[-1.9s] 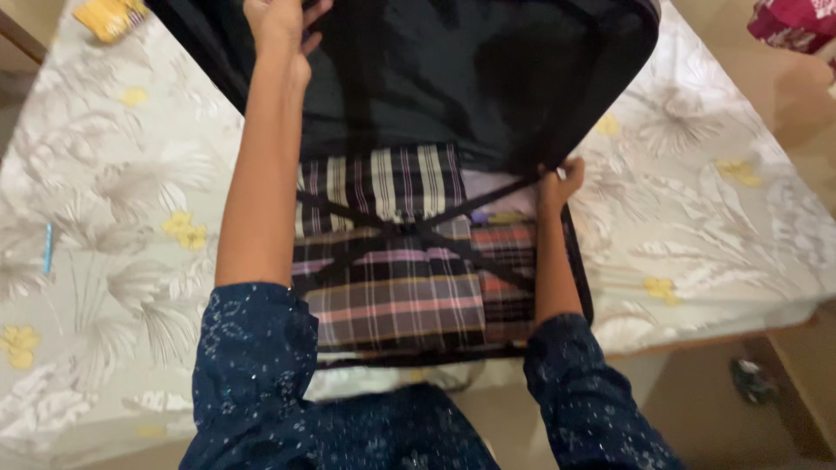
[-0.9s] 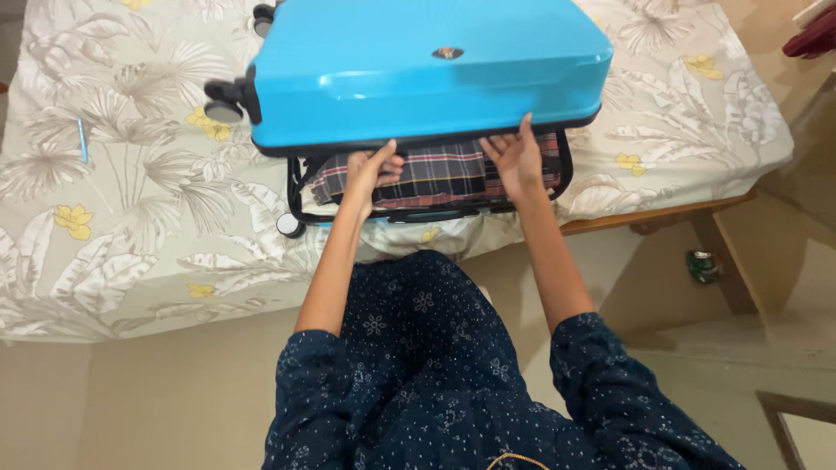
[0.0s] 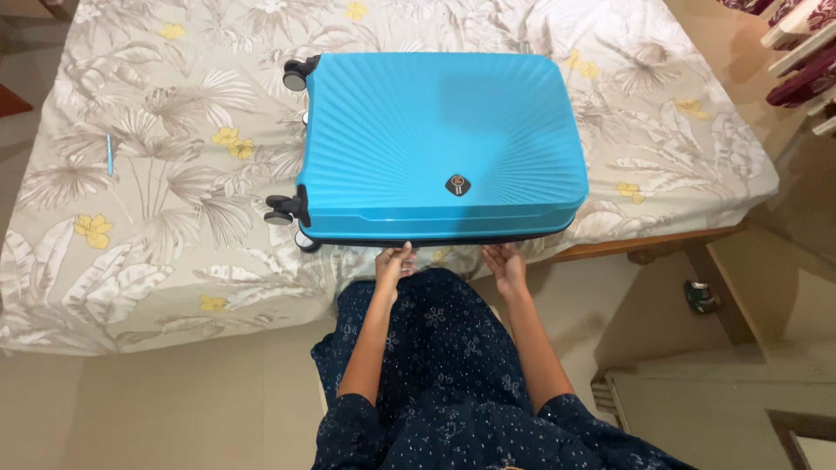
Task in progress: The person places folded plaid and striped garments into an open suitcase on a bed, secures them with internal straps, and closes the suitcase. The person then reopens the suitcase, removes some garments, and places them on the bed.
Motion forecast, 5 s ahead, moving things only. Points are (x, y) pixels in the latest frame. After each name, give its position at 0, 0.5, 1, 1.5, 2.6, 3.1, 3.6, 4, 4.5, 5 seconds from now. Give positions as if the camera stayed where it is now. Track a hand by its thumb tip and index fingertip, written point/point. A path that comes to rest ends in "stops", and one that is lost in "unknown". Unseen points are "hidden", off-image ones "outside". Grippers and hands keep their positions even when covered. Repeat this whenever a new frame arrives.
left hand: (408, 244)/(408, 252) (336, 237)/(346, 232) (327, 232)/(335, 232) (330, 239)/(338, 231) (363, 252)/(361, 253) (281, 255)/(291, 262) (300, 104)/(303, 103) (308, 97)/(310, 95) (294, 88)/(294, 75) (287, 96)/(287, 90)
right hand: (508, 238)/(492, 236) (462, 230)/(448, 231) (462, 222)/(452, 220) (467, 219)/(453, 225) (451, 256)/(438, 253) (442, 244)/(439, 240) (375, 143)/(382, 107) (353, 157)/(363, 118) (352, 158)/(363, 118) (352, 161)/(361, 125)

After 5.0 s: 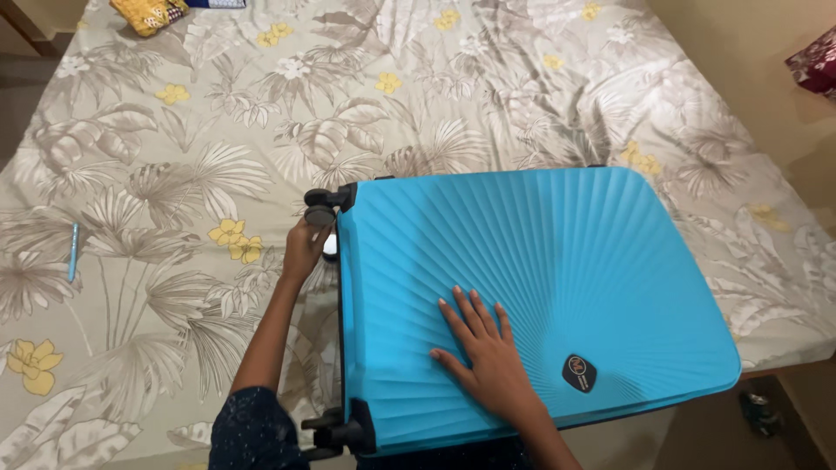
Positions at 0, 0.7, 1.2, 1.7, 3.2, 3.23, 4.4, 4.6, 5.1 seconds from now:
blue hard-shell suitcase: (529, 303) (520, 296) (525, 297) (523, 297) (523, 284) (524, 286) (524, 299) (518, 292) (520, 281)
left hand: (330, 225)/(330, 216) (314, 221)/(322, 211) (313, 227)/(316, 222) (312, 234)/(311, 214) (336, 347)/(333, 340) (335, 348)/(333, 342) (358, 449)/(351, 444) (342, 438)/(341, 424) (376, 461)/(374, 450)
right hand: (433, 353)/(443, 300) (437, 358)/(441, 304) (437, 359)/(442, 305) (438, 359)/(442, 307) (425, 460)/(386, 407) (426, 460)/(386, 409) (392, 451)/(381, 403) (381, 437)/(373, 393) (395, 442)/(368, 444)

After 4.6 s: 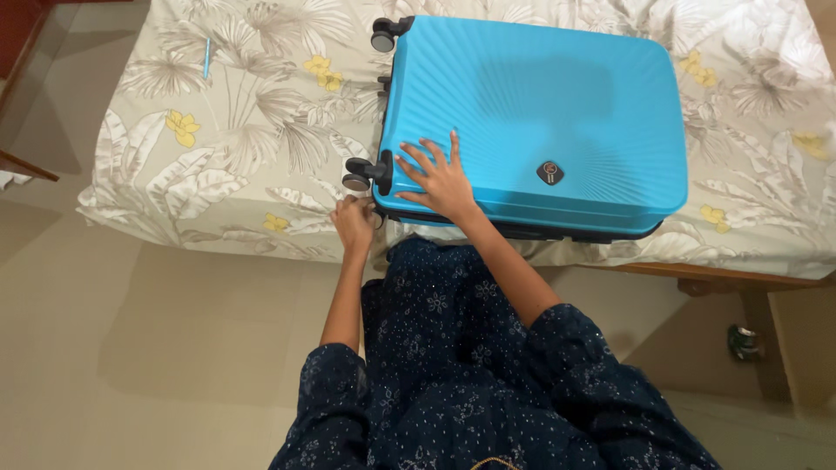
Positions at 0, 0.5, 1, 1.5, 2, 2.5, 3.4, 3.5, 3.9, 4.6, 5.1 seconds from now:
left hand: (370, 208)/(371, 200) (391, 226)/(392, 220) (485, 236)/(482, 231) (480, 248)/(481, 232) (489, 229)/(508, 180) (491, 230)/(506, 182) (479, 223)/(502, 178) (480, 223)/(504, 182) (476, 226)/(497, 187) (448, 224)/(469, 187) (507, 233)/(511, 186)
right hand: (398, 198)/(399, 160) (408, 211)/(389, 192) (508, 206)/(504, 224) (482, 230)/(481, 230) (482, 236)/(484, 236) (548, 238)/(548, 239) (645, 241)/(648, 220) (641, 241)/(660, 216) (604, 247)/(612, 243) (646, 274)/(645, 272) (645, 274)/(648, 273)

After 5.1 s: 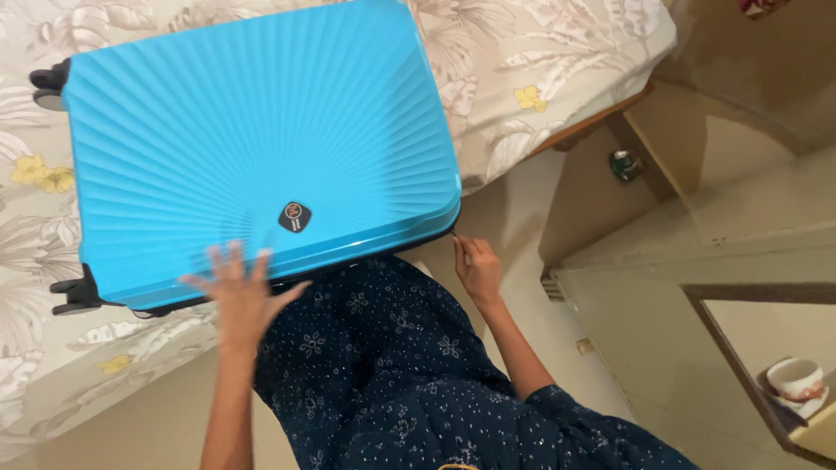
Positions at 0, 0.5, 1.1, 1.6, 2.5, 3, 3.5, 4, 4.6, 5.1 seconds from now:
left hand: (302, 282)/(264, 242) (457, 220)/(465, 170) (450, 215)/(458, 169) (447, 221)/(459, 171) (461, 209)/(460, 200) (458, 219)/(454, 181) (286, 246)/(219, 201) (260, 282)/(192, 232) (278, 255)/(211, 228) (255, 256)/(170, 241)
right hand: (455, 241)/(457, 238) (479, 173)/(472, 170) (454, 112)/(448, 112) (418, 29)/(410, 32) (337, 25)/(335, 25) (300, 14)/outside (333, 222)/(338, 156) (353, 239)/(366, 191) (356, 194)/(360, 149) (384, 165)/(384, 129)

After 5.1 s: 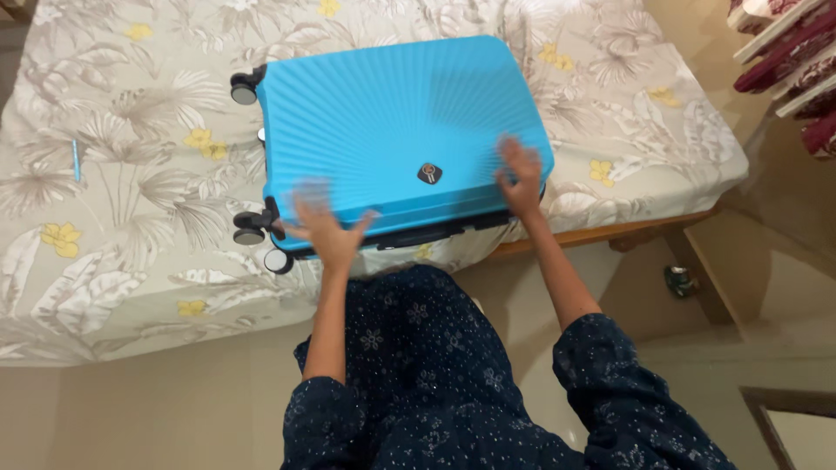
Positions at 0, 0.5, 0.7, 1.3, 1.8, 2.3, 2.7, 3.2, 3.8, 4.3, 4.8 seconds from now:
blue hard-shell suitcase: (402, 137) (401, 144) (405, 149) (402, 143) (403, 142) (398, 144) (398, 136) (393, 125) (395, 129) (395, 128) (398, 153)
left hand: (373, 216)/(320, 185) (277, 199)/(222, 219) (275, 197)/(220, 214) (275, 196)/(219, 215) (276, 197)/(221, 214) (282, 196)/(218, 234) (463, 189)/(443, 142) (459, 198)/(436, 138) (461, 211)/(439, 149) stops
right hand: (494, 171)/(501, 145) (552, 156)/(530, 156) (554, 169)/(537, 166) (550, 165)/(535, 172) (550, 165)/(531, 172) (545, 161)/(553, 159) (530, 163)/(548, 140) (460, 20)/(462, 19) (418, 53)/(427, 56) (433, 54)/(438, 44) (443, 59)/(447, 54)

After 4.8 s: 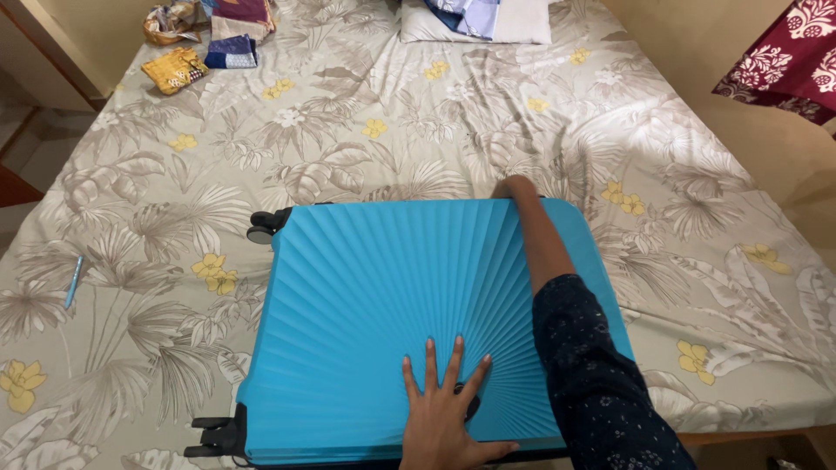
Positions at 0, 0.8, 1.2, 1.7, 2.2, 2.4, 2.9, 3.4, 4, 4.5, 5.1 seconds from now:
blue hard-shell suitcase: (434, 326) (427, 329) (430, 330) (447, 349) (440, 345) (435, 345) (440, 341) (443, 324) (436, 324) (441, 322) (443, 323)
left hand: (519, 453)/(489, 359) (517, 453)/(486, 359) outside/(490, 378) outside/(490, 396) (481, 469)/(484, 397) outside/(487, 391) outside/(491, 394) outside/(509, 407) (519, 457)/(514, 379) (526, 445)/(519, 370) (533, 445)/(523, 368)
right hand: (494, 209)/(499, 201) (515, 204)/(518, 200) (534, 222)/(534, 220) (541, 244)/(530, 245) (558, 244)/(548, 239) (601, 251)/(588, 245) (631, 339)/(628, 332) (635, 437)/(631, 424) (643, 372)/(633, 369) (652, 437)/(641, 421) outside/(516, 468)

